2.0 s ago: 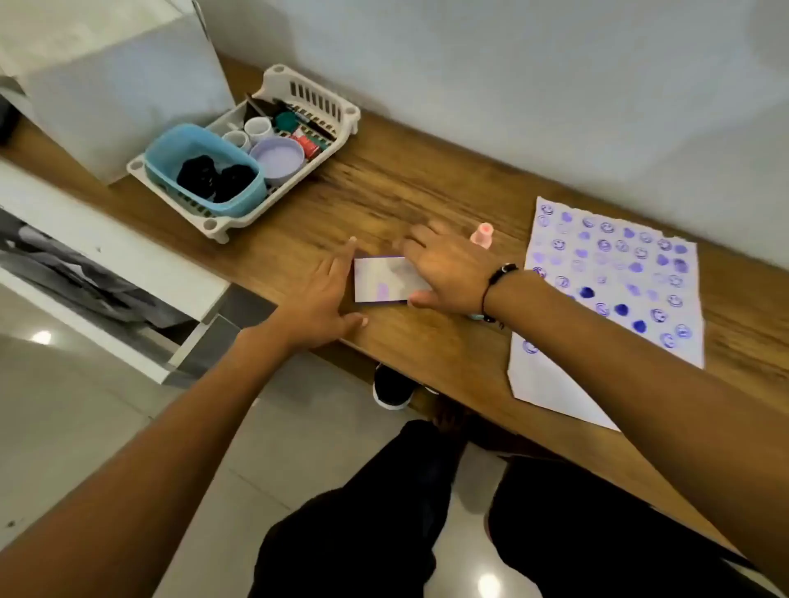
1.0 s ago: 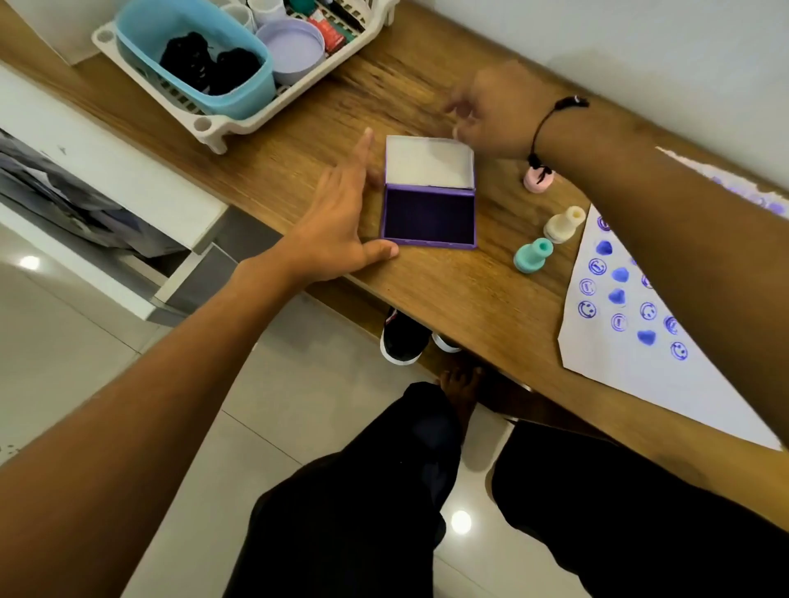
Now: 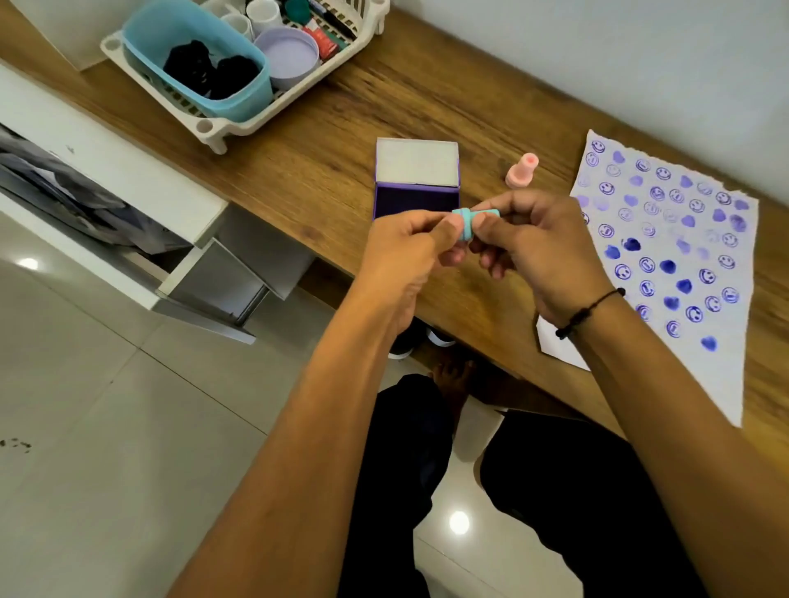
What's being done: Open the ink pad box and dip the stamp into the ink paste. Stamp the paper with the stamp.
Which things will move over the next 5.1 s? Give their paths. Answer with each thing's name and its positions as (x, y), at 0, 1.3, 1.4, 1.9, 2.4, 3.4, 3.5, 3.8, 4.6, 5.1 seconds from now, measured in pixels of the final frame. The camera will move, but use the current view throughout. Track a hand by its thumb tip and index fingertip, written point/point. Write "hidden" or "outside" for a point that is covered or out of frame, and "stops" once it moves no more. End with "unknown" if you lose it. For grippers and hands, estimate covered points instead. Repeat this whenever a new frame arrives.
teal stamp: (478, 221) (398, 202) (402, 200) (685, 297) (698, 345) (679, 344) (681, 345) (684, 338) (745, 318) (484, 174)
teal stamp cap: (459, 224) (366, 199) (361, 199) hidden hidden (657, 308) (657, 308) (658, 311) (660, 319) (501, 253)
left hand: (456, 219)/(466, 218) (367, 193)/(377, 198) (364, 195)/(376, 201) (614, 242)/(632, 258) (664, 310)/(676, 324) (661, 311)/(680, 323) (662, 311)/(679, 323) (660, 314)/(677, 331) (672, 307)/(690, 322) (388, 187)/(409, 194)
right hand: (476, 217)/(467, 215) (403, 200)/(397, 182) (407, 194)/(401, 182) (681, 296)/(682, 288) (706, 346)/(703, 334) (692, 346)/(694, 337) (693, 344)/(695, 334) (695, 338)/(696, 326) (744, 318)/(739, 318) (475, 172)/(474, 167)

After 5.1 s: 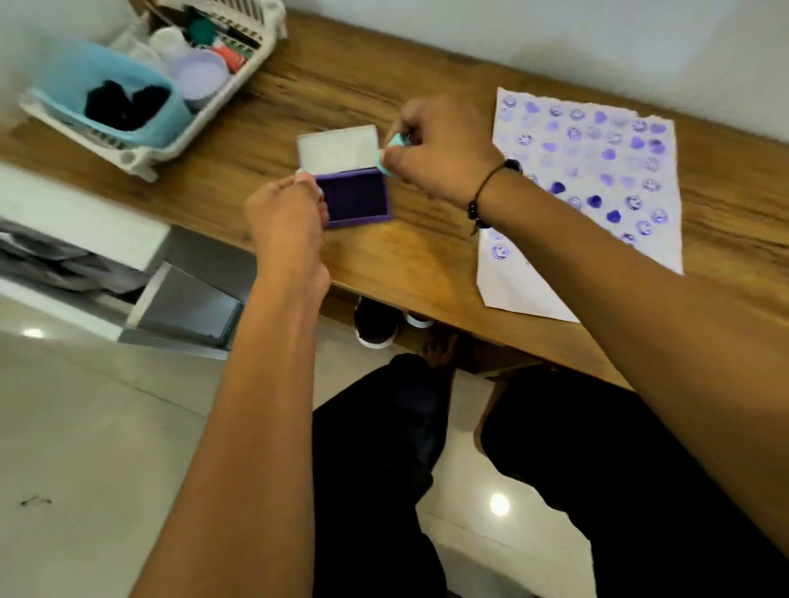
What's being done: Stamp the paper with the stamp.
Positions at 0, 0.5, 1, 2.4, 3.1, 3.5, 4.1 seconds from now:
teal stamp: (394, 147) (315, 191) (310, 195) (355, 163) (678, 286) (685, 286) (666, 284)
teal stamp cap: (427, 220) (272, 191) (274, 195) (274, 173) hidden hidden hidden
left hand: (305, 177)/(322, 179) (278, 190)/(297, 194) (282, 194)/(298, 199) (279, 169)/(287, 170) (627, 240)/(636, 251) (633, 254)/(643, 260) (627, 251)/(646, 263)
right hand: (382, 147)/(384, 142) (322, 188)/(326, 179) (314, 195)/(323, 180) (353, 163)/(352, 155) (665, 281)/(661, 269) (672, 281)/(669, 268) (657, 281)/(654, 265)

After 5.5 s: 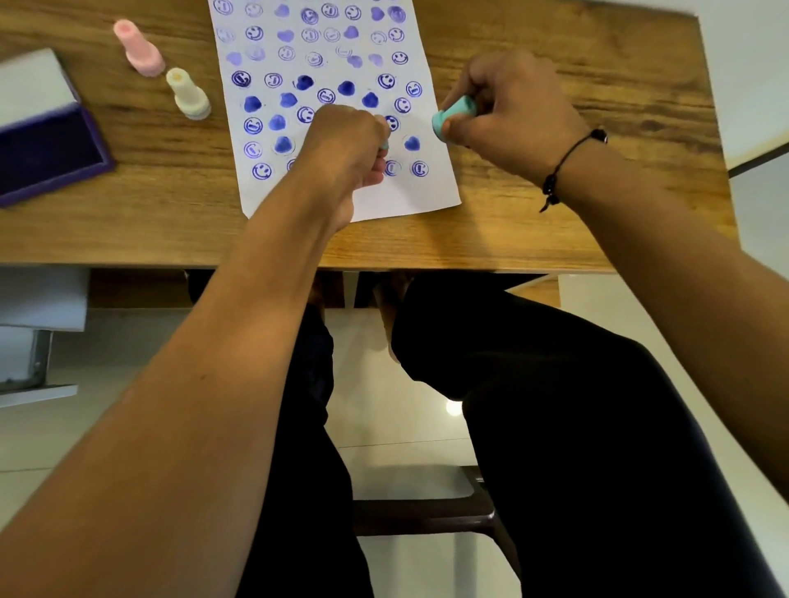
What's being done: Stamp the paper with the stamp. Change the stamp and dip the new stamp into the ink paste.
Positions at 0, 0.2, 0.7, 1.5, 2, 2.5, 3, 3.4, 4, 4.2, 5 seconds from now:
teal stamp: (454, 113) (441, 105) (265, 53) (155, 144) stops
teal stamp cap: (385, 145) (382, 138) (257, 81) (169, 160) (176, 161) stops
cream stamp: (187, 94) (187, 94) (187, 94) (187, 94) (145, 63) outside outside (12, 156) (17, 152) (12, 153) (1, 144)
cream stamp cap: (197, 112) (197, 112) hidden hidden (163, 80) (7, 93) outside hidden hidden hidden hidden
left hand: (378, 129)/(392, 135) (375, 128)/(390, 128) (248, 70)/(269, 79) (111, 125)/(128, 125) (79, 100)/(91, 100) outside/(1, 90) outside outside outside outside outside
right hand: (432, 114)/(444, 98) (420, 109)/(430, 92) (260, 65)/(254, 52) (154, 139)/(152, 116) (129, 49)/(149, 49) outside outside (7, 146)/(1, 128) (17, 149)/(3, 126) (15, 152)/outside outside/(3, 116)

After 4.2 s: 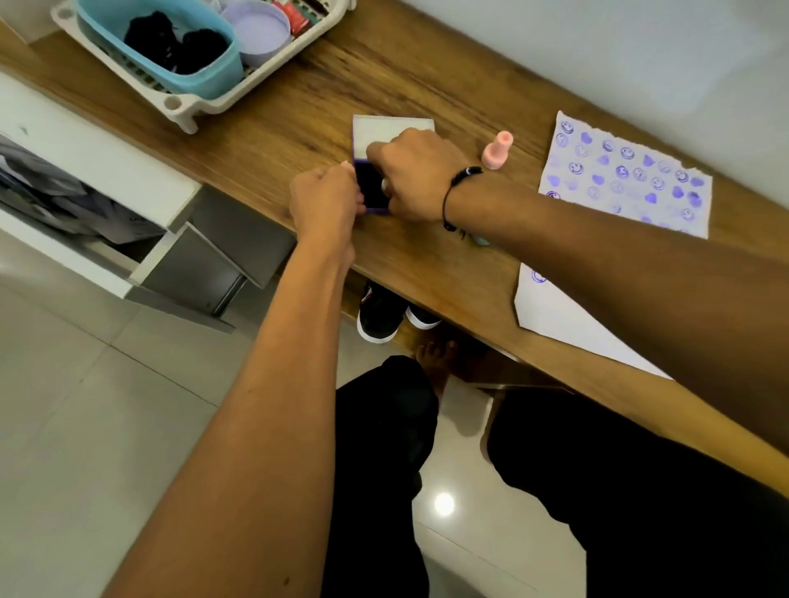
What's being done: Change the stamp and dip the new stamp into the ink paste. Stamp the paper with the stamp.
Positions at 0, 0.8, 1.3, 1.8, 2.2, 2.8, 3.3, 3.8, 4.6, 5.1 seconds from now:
cream stamp: (385, 186) (385, 180) (575, 295) (552, 289) (548, 292) (554, 293) (625, 301) (615, 261) (571, 179) (506, 192)
cream stamp cap: hidden hidden (557, 288) (521, 289) (519, 291) (518, 291) (524, 275) (570, 257) (536, 186) (495, 202)
left hand: (347, 179)/(363, 177) (350, 171)/(363, 175) (544, 282)/(565, 292) (524, 287)/(517, 282) (520, 284)/(517, 275) (521, 280)/(511, 269) (524, 257)/(525, 261) (565, 250)/(576, 264) (527, 160)/(544, 192) (488, 153)/(504, 166)
right hand: (386, 187)/(382, 163) (390, 169)/(392, 160) (564, 287)/(564, 283) (542, 280)/(540, 268) (537, 288)/(536, 278) (542, 286)/(535, 279) (593, 291)/(602, 279) (585, 252)/(587, 239) (547, 173)/(542, 162) (501, 186)/(500, 175)

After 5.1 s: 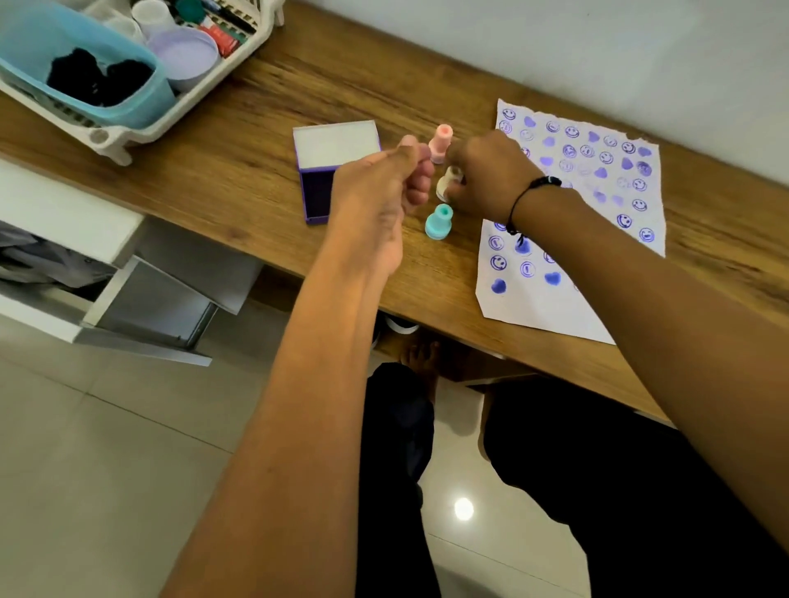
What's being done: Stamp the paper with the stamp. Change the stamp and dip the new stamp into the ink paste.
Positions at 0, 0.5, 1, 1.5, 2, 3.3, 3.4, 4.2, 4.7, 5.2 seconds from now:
pink stamp: (440, 142) (438, 143) (434, 152) (391, 142) (331, 178) (340, 192) (342, 190) (552, 288) (533, 286) (534, 286)
pink stamp cap: (436, 157) (435, 157) (424, 159) (300, 177) (277, 183) hidden hidden hidden hidden hidden
left hand: (420, 145)/(437, 155) (416, 150)/(432, 155) (430, 157)/(447, 160) (313, 192)/(319, 179) (280, 187)/(294, 187) (329, 210)/(335, 208) (332, 213)/(335, 204) (504, 256)/(518, 263) (496, 256)/(506, 257) (508, 246)/(518, 248)
right hand: (448, 178)/(447, 168) (432, 140)/(448, 142) (431, 148)/(441, 158) (384, 139)/(379, 137) (333, 166)/(336, 161) (340, 189)/(337, 174) (342, 185)/(340, 172) (552, 278)/(549, 277) (531, 275)/(530, 268) (531, 274)/(527, 269)

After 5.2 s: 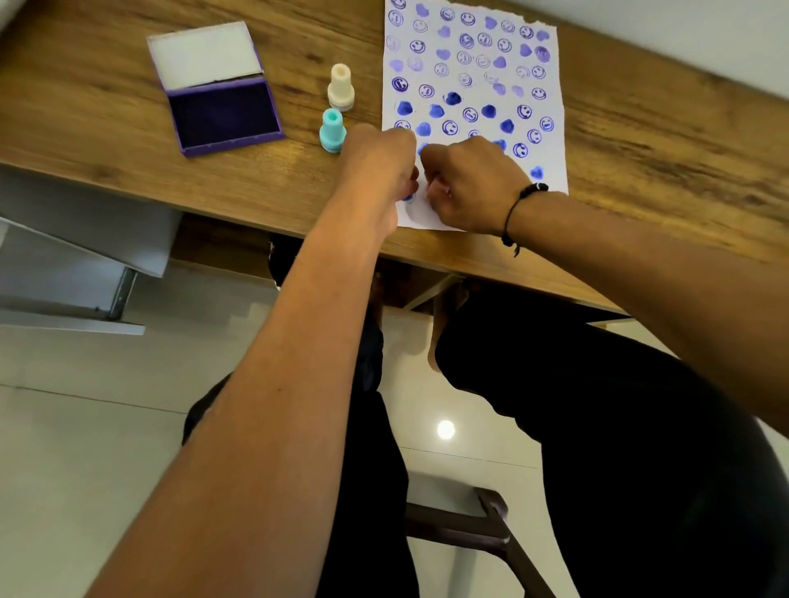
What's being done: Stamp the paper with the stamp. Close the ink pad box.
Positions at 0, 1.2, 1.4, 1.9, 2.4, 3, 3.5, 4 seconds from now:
white ink pad lid: (205, 55) (205, 55) (205, 55) (205, 55) (205, 55) (199, 51) (164, 21) (210, 130)
pink stamp: (436, 187) (471, 114) (462, 120) outside (307, 43) stops
pink stamp cap: hidden (447, 129) (444, 131) (336, 9) (309, 59) stops
left hand: (401, 145)/(408, 145) (447, 117)/(453, 126) (443, 112)/(449, 133) (329, 36)/(352, 62) (200, 47)/(208, 45) (166, 76)/(157, 69) (88, 28)/(95, 37) (147, 132)/(153, 135)
right hand: (432, 175)/(431, 172) (459, 111)/(454, 115) (446, 117)/(448, 124) outside (275, 4)/outside (232, 70)/(226, 28) (201, 22)/outside (207, 165)/(199, 95)

